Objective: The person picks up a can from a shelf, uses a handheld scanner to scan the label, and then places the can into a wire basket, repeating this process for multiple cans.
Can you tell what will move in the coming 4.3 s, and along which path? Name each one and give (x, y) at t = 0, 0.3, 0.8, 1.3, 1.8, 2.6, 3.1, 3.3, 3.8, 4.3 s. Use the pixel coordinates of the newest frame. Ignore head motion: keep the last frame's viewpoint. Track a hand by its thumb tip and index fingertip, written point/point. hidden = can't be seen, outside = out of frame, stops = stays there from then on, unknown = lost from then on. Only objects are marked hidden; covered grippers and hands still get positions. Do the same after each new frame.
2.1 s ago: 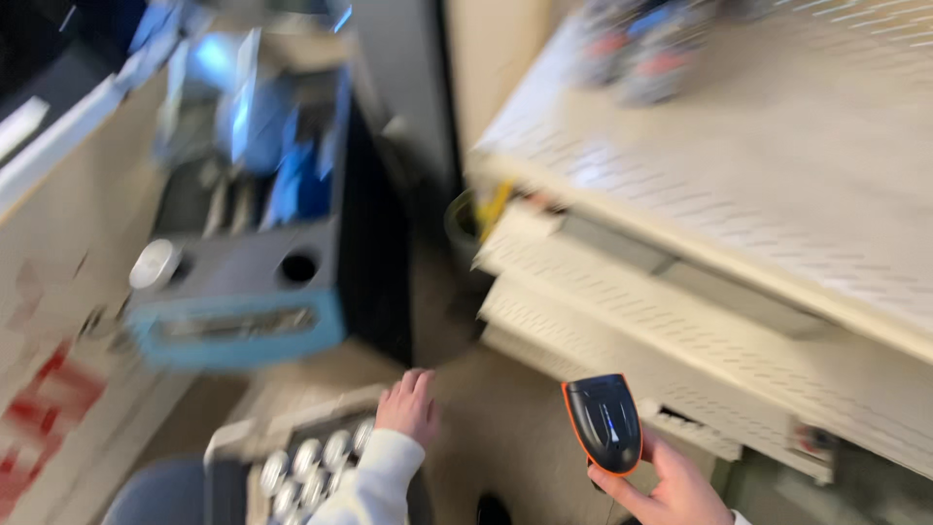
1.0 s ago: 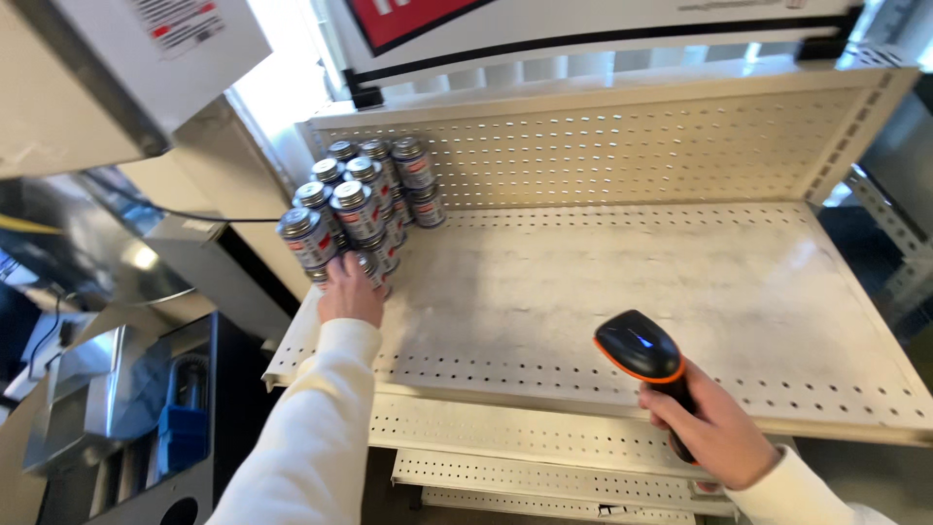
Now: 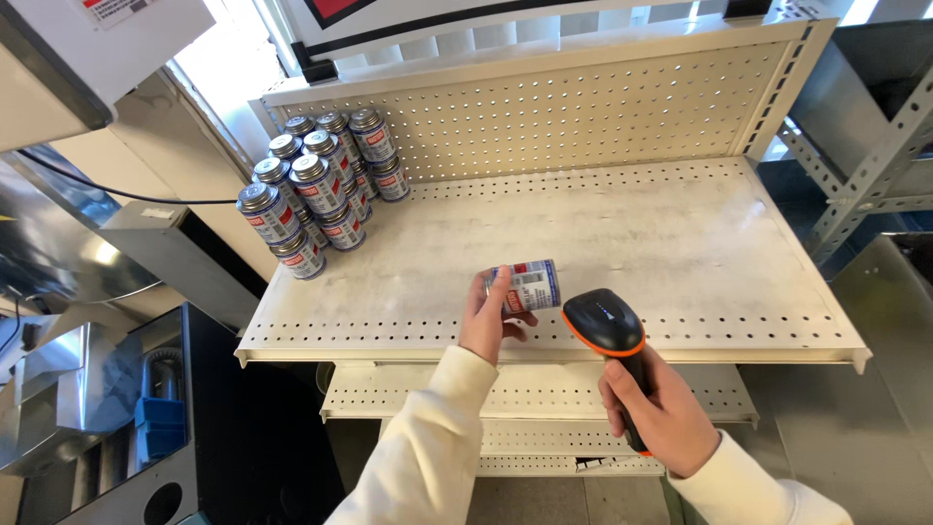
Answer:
black and orange barcode scanner: (605, 327) (638, 337) (626, 349) (613, 345) (613, 344) (572, 341) (466, 392) (427, 433) (414, 515) outside
small metal can with red and blue label: (525, 287) (547, 279) (560, 275) (552, 278) (554, 279) (498, 321) outside outside outside outside
left hand: (502, 270)/(507, 276) (535, 274)/(530, 258) (546, 277)/(539, 260) (538, 281)/(532, 262) (540, 281)/(534, 261) (482, 327)/(477, 307) outside outside outside outside
right hand: (610, 366)/(608, 380) (642, 378)/(639, 402) (630, 395)/(629, 414) (613, 388)/(614, 411) (612, 386)/(611, 406) (577, 383)/(579, 401) (476, 425)/(480, 434) (438, 462)/(447, 472) outside outside

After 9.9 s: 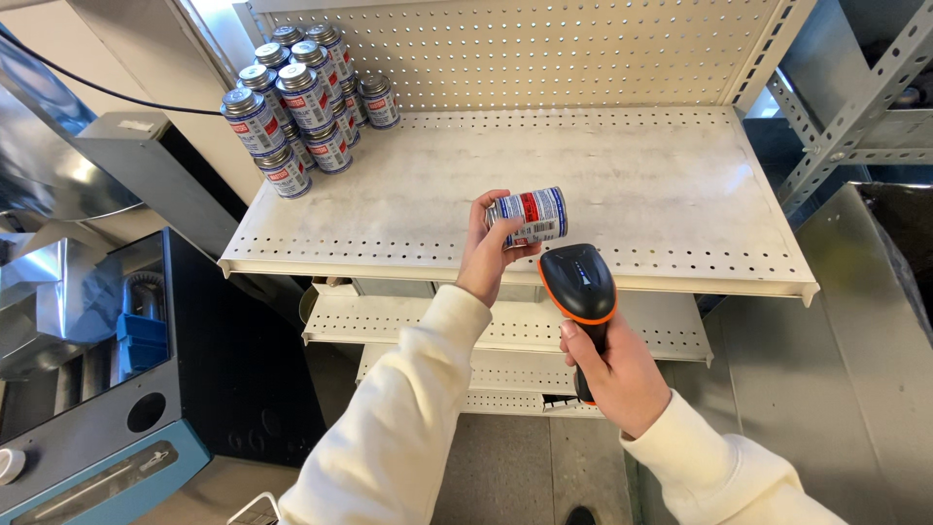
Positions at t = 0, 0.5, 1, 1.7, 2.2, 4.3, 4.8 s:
black and orange barcode scanner: (579, 286) (569, 285) (463, 320) (321, 442) (335, 457) hidden hidden
small metal can with red and blue label: (529, 217) (510, 219) (357, 385) outside outside hidden hidden
small metal can with red and blue label: (378, 101) (378, 101) (378, 101) (378, 101) (378, 101) (378, 101) (352, 93)
left hand: (517, 218)/(504, 193) (498, 225)/(489, 205) (348, 399)/(333, 383) outside outside (347, 125)/(327, 83) (392, 115)/(371, 73)
right hand: (570, 324)/(569, 332) (563, 327)/(561, 339) (466, 357)/(459, 363) (325, 484)/(321, 465) (337, 496)/(335, 476) unknown

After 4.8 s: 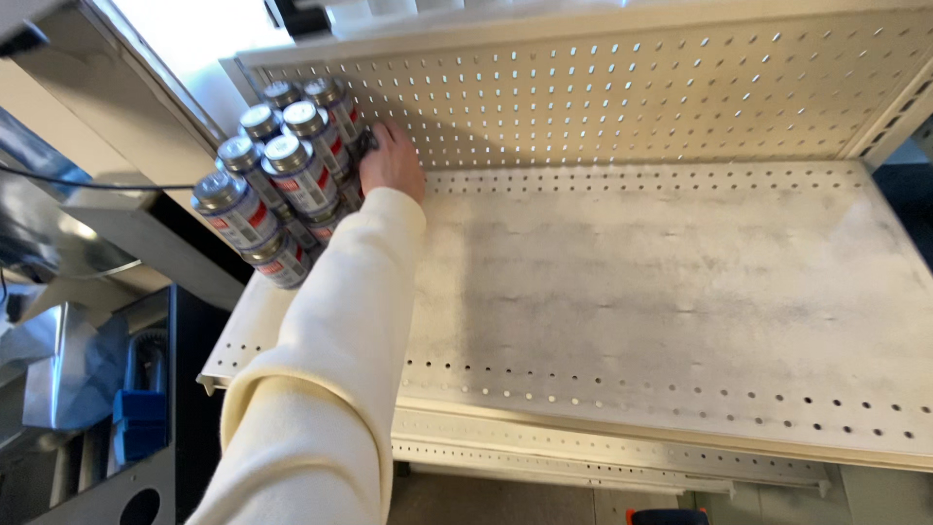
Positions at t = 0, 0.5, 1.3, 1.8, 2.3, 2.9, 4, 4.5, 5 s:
black and orange barcode scanner: hidden hidden (615, 413) (671, 467) (657, 494) (654, 500) (482, 521) outside outside
small metal can with red and blue label: (372, 147) (377, 155) (500, 332) (573, 353) (582, 372) (576, 375) (368, 454) outside outside
left hand: (419, 170)/(393, 123) (418, 175)/(398, 139) (483, 333)/(477, 319) (543, 350)/(541, 335) (552, 369)/(548, 343) (543, 375)/(542, 343) (328, 474)/(338, 452) outside outside

